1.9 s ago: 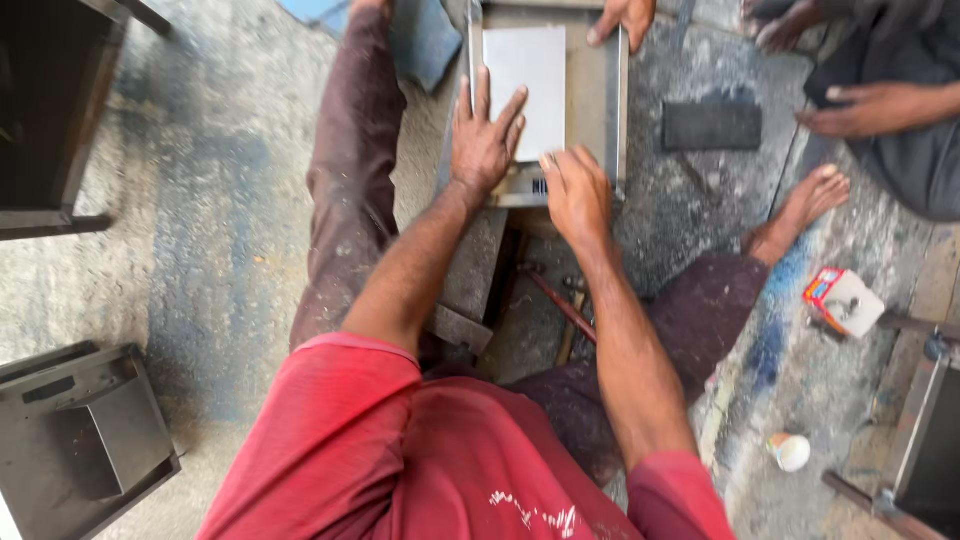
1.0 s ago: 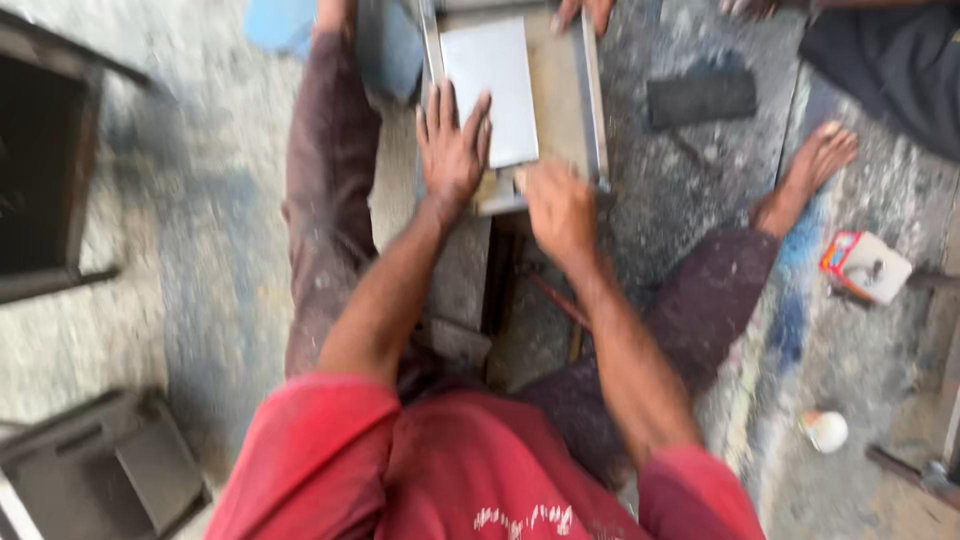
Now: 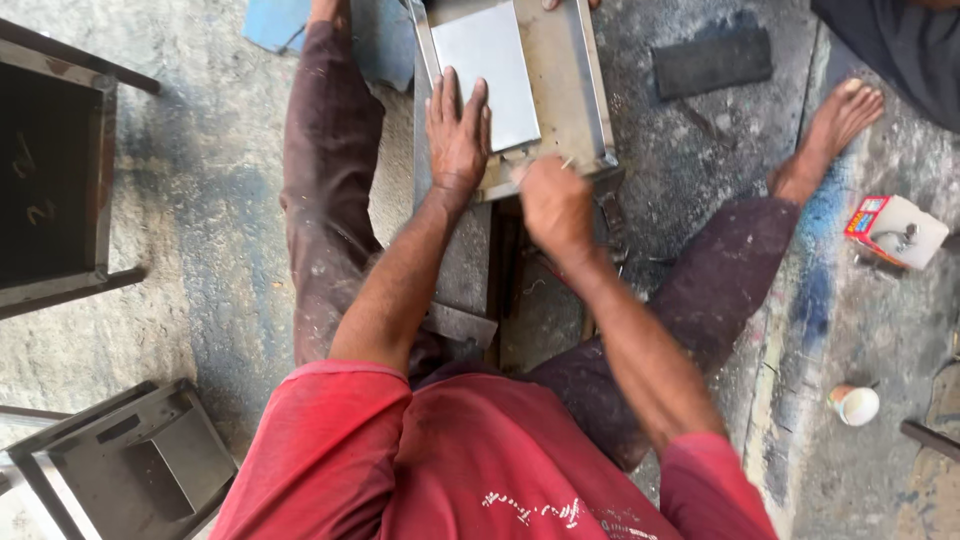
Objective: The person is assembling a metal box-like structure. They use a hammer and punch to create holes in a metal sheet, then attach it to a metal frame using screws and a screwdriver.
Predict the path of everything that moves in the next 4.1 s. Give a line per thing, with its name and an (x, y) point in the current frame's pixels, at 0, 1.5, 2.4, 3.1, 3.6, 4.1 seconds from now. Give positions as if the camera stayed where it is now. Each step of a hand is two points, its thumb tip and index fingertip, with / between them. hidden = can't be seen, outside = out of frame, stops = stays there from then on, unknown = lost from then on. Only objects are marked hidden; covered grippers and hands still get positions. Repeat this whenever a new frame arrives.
steel door panel with keyhole: (513, 81) outside (307, 239) (274, 296) (332, 373) (336, 399)
thin metal punch: (564, 165) (627, 250) (260, 374) (209, 441) (227, 497) outside
left hand: (486, 113)/(484, 84) outside (216, 304)/(237, 242) (182, 359)/(204, 291) (242, 384)/(237, 323) (209, 430)/(226, 377)
right hand: (523, 166)/(528, 174) (726, 264)/(721, 249) (288, 387)/(304, 363) (210, 449)/(237, 427) (188, 478)/(231, 456) outside

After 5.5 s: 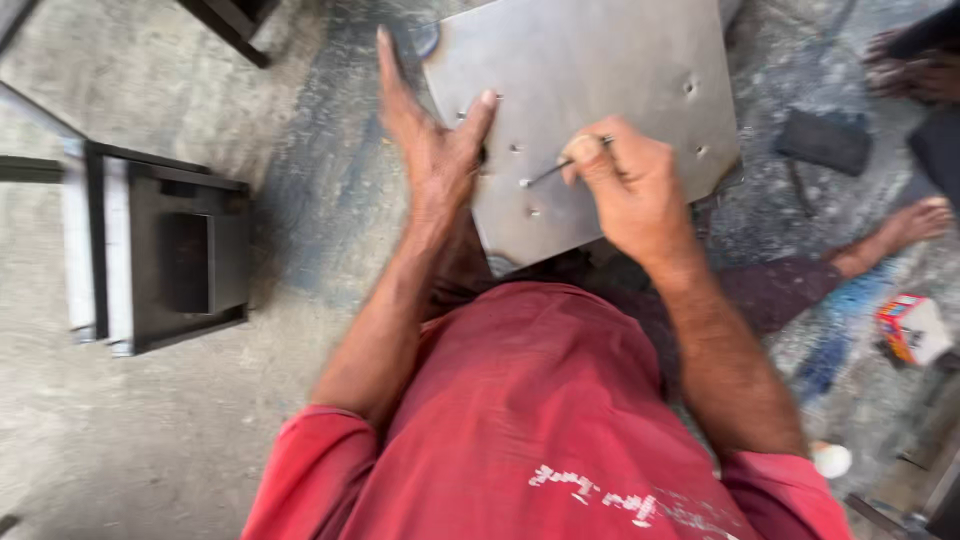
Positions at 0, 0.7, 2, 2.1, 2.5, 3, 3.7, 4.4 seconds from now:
steel door panel with keyhole: (585, 108) (599, 81) (522, 16) (531, 21) (525, 34) outside outside outside
thin metal punch: (561, 165) (605, 141) (628, 42) (651, 18) (583, 56) hidden hidden hidden
ball-peen hammer with red handle: (688, 220) (688, 220) (688, 220) (688, 220) (688, 220) (688, 220) (666, 236) (652, 245)
left hand: (493, 96)/(406, 36) (512, 86)/(486, 77) (477, 0)/outside (472, 8)/outside outside outside outside outside
right hand: (578, 152)/(578, 163) (602, 119)/(610, 131) (684, 24)/(660, 34) outside (545, 115)/(566, 105) (521, 54)/(548, 63) (888, 157)/(840, 155) (633, 225)/(649, 217)

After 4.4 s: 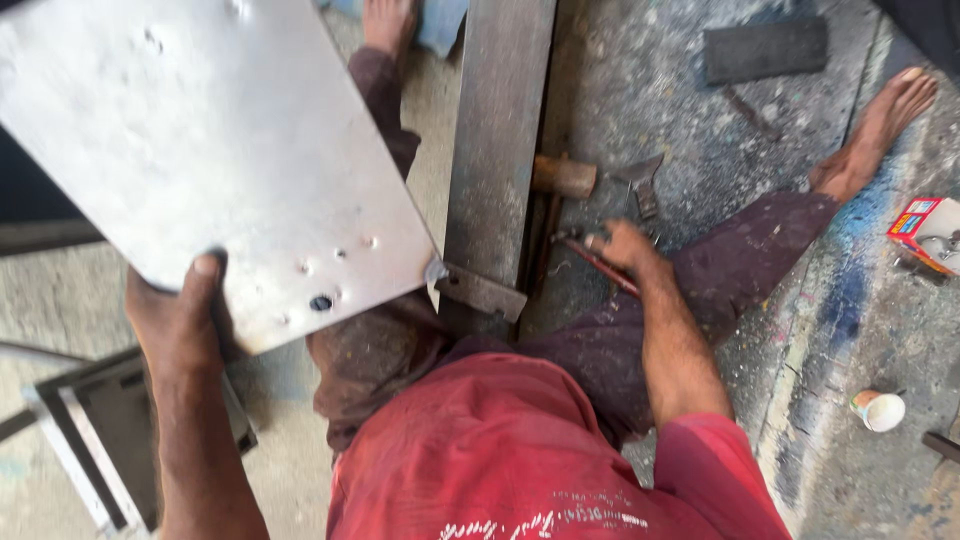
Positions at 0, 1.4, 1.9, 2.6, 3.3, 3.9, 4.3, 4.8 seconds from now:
steel door panel with keyhole: (210, 143) (261, 143) (256, 139) (299, 123) outside outside outside outside
ball-peen hammer with red handle: (603, 266) (548, 286) stops
short steel bar: hidden outside outside (557, 1) hidden hidden hidden hidden
left hand: (219, 253)/(161, 227) (243, 249)/(208, 217) (243, 239)/(210, 212) (257, 218)/(227, 187) (257, 32)/outside outside outside outside
right hand: (585, 240)/(605, 220) (525, 45)/(560, 35) outside outside outside (534, 43)/(534, 25) (535, 48)/(533, 35) (556, 52)/(567, 30)

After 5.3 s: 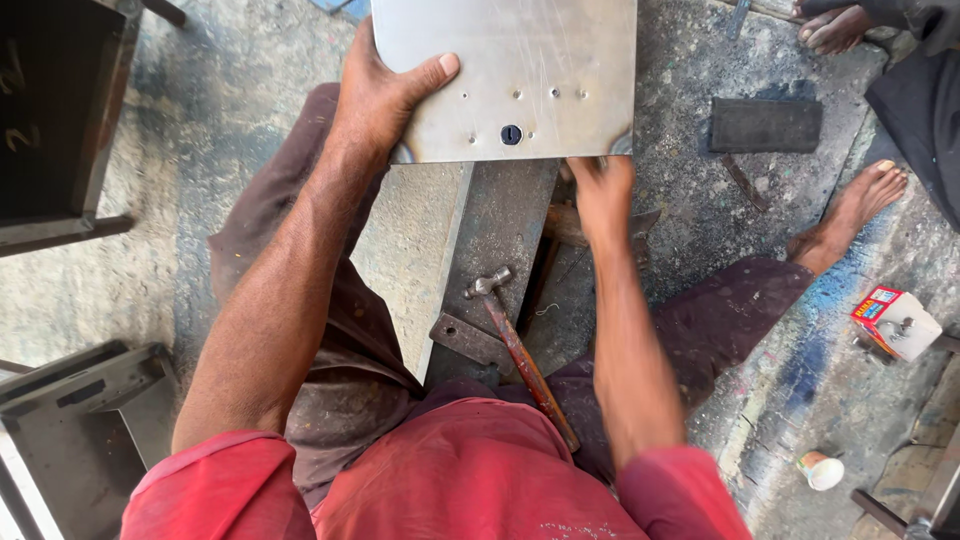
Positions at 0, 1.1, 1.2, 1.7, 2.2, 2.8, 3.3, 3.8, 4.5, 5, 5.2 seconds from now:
steel door panel with keyhole: (507, 63) (522, 74) (524, 74) (528, 80) (518, 53) (521, 62) (527, 72) (511, 57) (504, 69) (498, 77) (496, 80)
ball-peen hammer with red handle: (525, 360) (616, 148) (673, 134) (806, 227) (622, 139) (606, 135) (691, 106) (613, 125) (520, 346) (529, 331) (529, 331)
left hand: (455, 64)/(405, 11) (458, 58)/(426, 34) (459, 59)/(426, 36) (459, 56)/(434, 43) (460, 48)/outside (457, 48)/(419, 13) (457, 46)/(426, 22) (451, 54)/(416, 19) unknown
right hand: (570, 154)/(572, 145) (651, 216)/(672, 163) (688, 225)/(714, 160) (732, 220)/(741, 187) (677, 210)/(671, 171) (676, 201)/(690, 147) (653, 204)/(663, 140) (645, 204)/(653, 155) (532, 359)/(529, 330) (562, 256)/(573, 262) (575, 257)/(577, 260)

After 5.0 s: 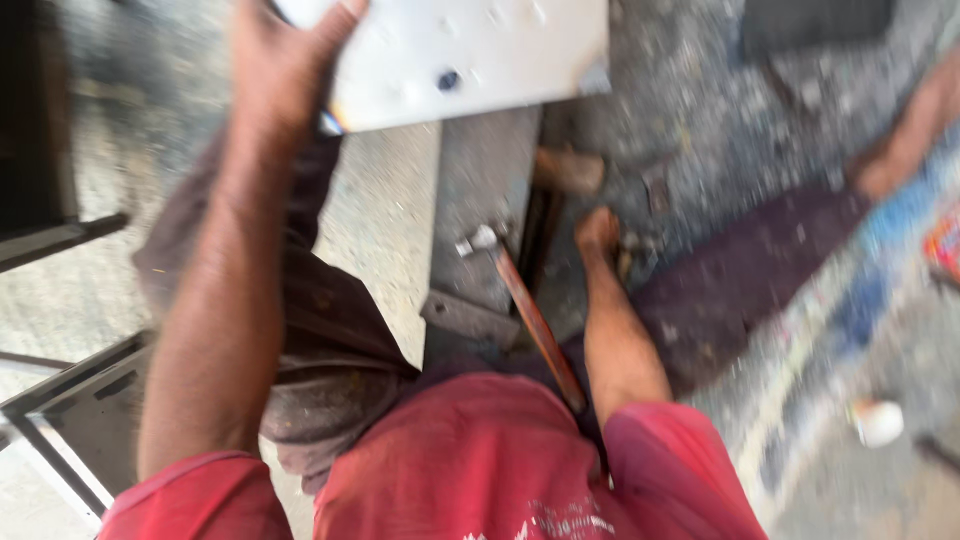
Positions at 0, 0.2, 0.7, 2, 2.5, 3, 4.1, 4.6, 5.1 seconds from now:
steel door panel with keyhole: (462, 13) (460, 18) outside outside outside outside outside (452, 14) (492, 7)
thin metal punch: hidden hidden hidden (423, 23) outside outside outside hidden hidden
right hand: (581, 206)/(595, 210) (594, 206)/(597, 208) (612, 203)/(613, 189) (644, 54)/(626, 26) (646, 53)/(626, 21) (645, 56)/(627, 21) (622, 60)/(605, 29) (629, 40)/(598, 18) (516, 63)/(554, 19)

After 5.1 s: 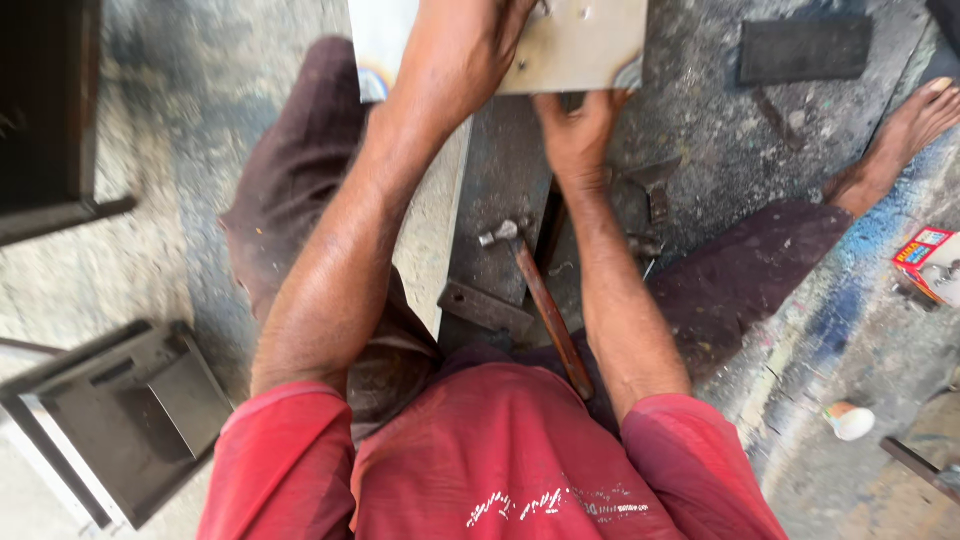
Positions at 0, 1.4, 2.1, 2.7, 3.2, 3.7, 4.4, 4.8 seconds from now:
steel door panel with keyhole: (540, 30) outside outside outside outside outside outside outside
right hand: (537, 80)/(576, 44) (498, 60)/(544, 18) (561, 299)/(564, 274) (800, 93)/outside (761, 70)/outside (783, 66)/outside (547, 284)/(547, 255) (571, 24)/outside

